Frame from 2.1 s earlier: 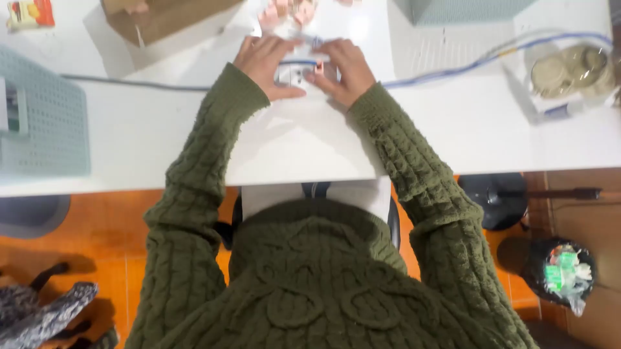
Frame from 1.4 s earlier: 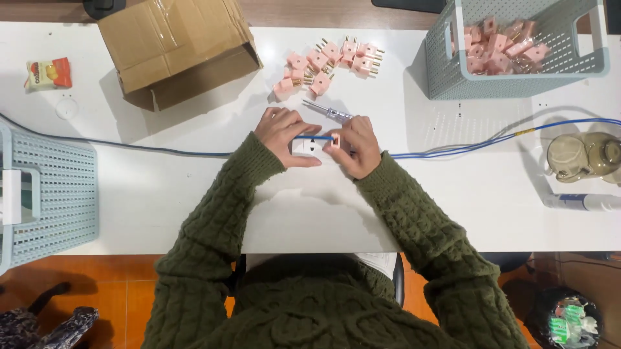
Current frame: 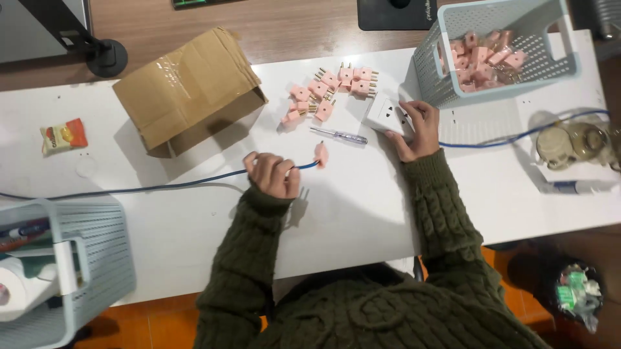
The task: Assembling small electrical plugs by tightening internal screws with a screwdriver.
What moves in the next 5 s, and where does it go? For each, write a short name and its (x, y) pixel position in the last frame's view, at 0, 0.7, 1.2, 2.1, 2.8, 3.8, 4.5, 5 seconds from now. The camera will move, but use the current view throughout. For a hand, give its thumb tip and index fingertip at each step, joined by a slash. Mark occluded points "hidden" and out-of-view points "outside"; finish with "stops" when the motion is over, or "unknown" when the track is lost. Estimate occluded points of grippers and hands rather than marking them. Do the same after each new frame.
white socket box: (388, 114) (403, 122) stops
pink plug on blue cable: (321, 155) (328, 164) (327, 166) (352, 153) (343, 152) (343, 158) (340, 162) (347, 162)
clear-handled screwdriver: (341, 136) (341, 136) (358, 128) (363, 149) (367, 132) (376, 163) (363, 176) (364, 180)
left hand: (296, 170)/(293, 167) (308, 177)/(307, 173) (305, 172)/(302, 170) (338, 156)/(334, 153) (334, 153)/(338, 151) (346, 163)/(348, 151) (346, 167)/(336, 161) (347, 168)/(335, 163)
right hand: (385, 132)/(402, 100) (351, 133)/(349, 129) (366, 132)/(364, 121) (346, 151)/(358, 147) (377, 135)/(367, 115) (378, 160)/(369, 141) (355, 178)/(354, 156) (364, 169)/(349, 161)

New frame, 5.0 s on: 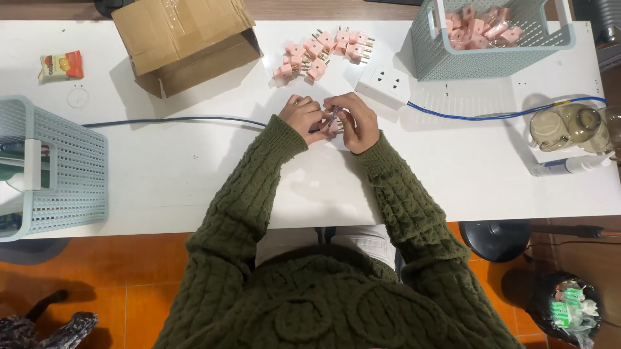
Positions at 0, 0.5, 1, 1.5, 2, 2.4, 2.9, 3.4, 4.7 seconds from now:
pink plug on blue cable: (332, 127) (325, 127) (324, 127) (322, 128) (322, 128) (323, 128) (327, 127) (326, 120) (303, 102)
clear-handled screwdriver: (335, 114) (333, 114) (336, 111) (336, 111) (336, 112) (338, 111) (343, 109) (371, 92) (350, 115)
left hand: (331, 133)/(320, 126) (330, 134)/(320, 125) (326, 133)/(320, 124) (327, 133)/(316, 128) (327, 129)/(318, 125) (328, 131)/(320, 125) (325, 131)/(319, 127) (325, 122)/(328, 115) (285, 88)/(297, 88)
right hand: (338, 111)/(324, 102) (327, 118)/(322, 102) (336, 112)/(329, 96) (331, 114)/(326, 98) (328, 114)/(328, 99) (331, 111)/(330, 98) (346, 106)/(339, 86) (375, 91)/(379, 70) (331, 110)/(331, 98)

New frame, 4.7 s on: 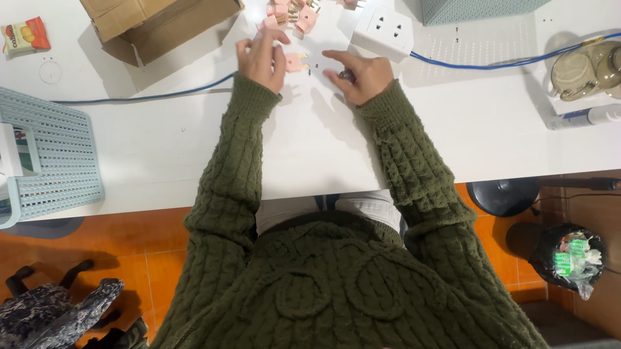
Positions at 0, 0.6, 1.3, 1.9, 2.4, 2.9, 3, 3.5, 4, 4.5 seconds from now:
pink plug on blue cable: (294, 62) (315, 93) stops
clear-handled screwdriver: (346, 75) (334, 94) (359, 69) (354, 66) (344, 55) (336, 61) (336, 61) (331, 68) (328, 77) (329, 78)
left hand: (272, 47)/(285, 46) (314, 104)/(315, 85) (302, 78)/(305, 75) (301, 65)/(296, 71) (308, 66)/(305, 70) (315, 102)/(313, 84) (315, 102)/(314, 83) (317, 99)/(313, 92) (323, 104)/(307, 93) (321, 100)/(307, 97)
right hand: (325, 69)/(324, 55) (317, 104)/(320, 87) (339, 69)/(347, 65) (338, 65)/(341, 48) (347, 58)/(340, 35) (331, 63)/(331, 42) (331, 63)/(332, 42) (324, 72)/(325, 52) (318, 84)/(321, 59) (326, 78)/(320, 62)

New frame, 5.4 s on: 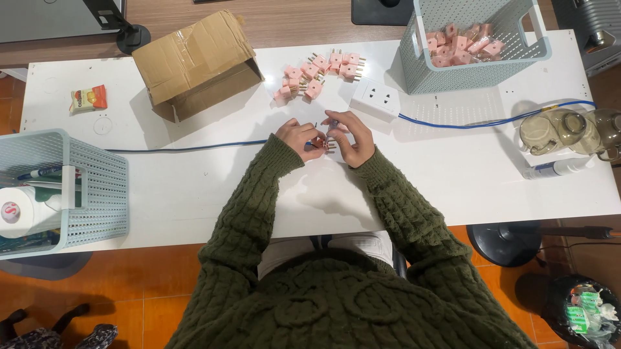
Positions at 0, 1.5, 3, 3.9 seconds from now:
clear-handled screwdriver: (331, 128) (345, 114) (333, 120) (328, 128)
left hand: (326, 149)/(316, 145) (299, 126)/(298, 110) (317, 147)/(315, 143) (318, 149)/(311, 145)
right hand: (331, 130)/(326, 111) (347, 111)/(351, 93) (331, 122)/(331, 104) (321, 131)/(322, 117)

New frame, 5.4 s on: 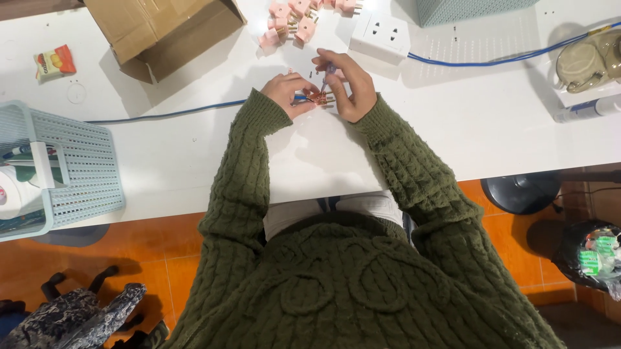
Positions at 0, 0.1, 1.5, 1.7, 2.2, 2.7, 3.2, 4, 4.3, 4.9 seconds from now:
clear-handled screwdriver: (328, 75) (327, 75) (325, 75) (325, 76) (330, 70) (323, 79) (323, 80) (324, 85) stops
right hand: (331, 75)/(322, 53) (323, 79)/(316, 59) (332, 76)/(319, 54) (324, 75)/(318, 57) (327, 73)/(330, 49) (319, 84)/(320, 63) (319, 85)/(319, 66) (324, 87)/(314, 75) (320, 89)/(312, 81) (318, 91)/(310, 77)

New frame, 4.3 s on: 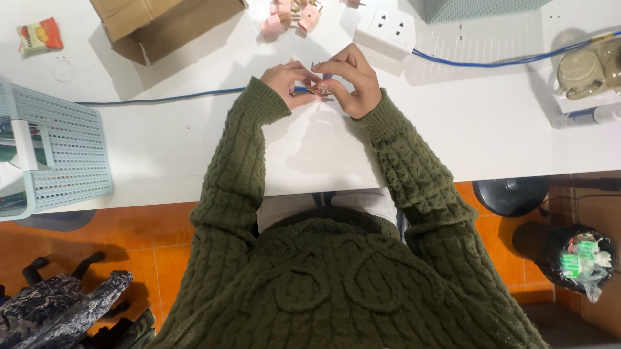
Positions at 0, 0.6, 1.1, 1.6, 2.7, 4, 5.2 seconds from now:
clear-handled screwdriver: (326, 77) (325, 78) (326, 80) (325, 79) (328, 74) (334, 83) (348, 77)
right hand: (323, 79)/(315, 70) (321, 81)/(313, 66) (331, 75)/(317, 64) (317, 85)/(313, 70) (331, 72)/(319, 60) (323, 89)/(322, 82) (332, 81)/(333, 76)

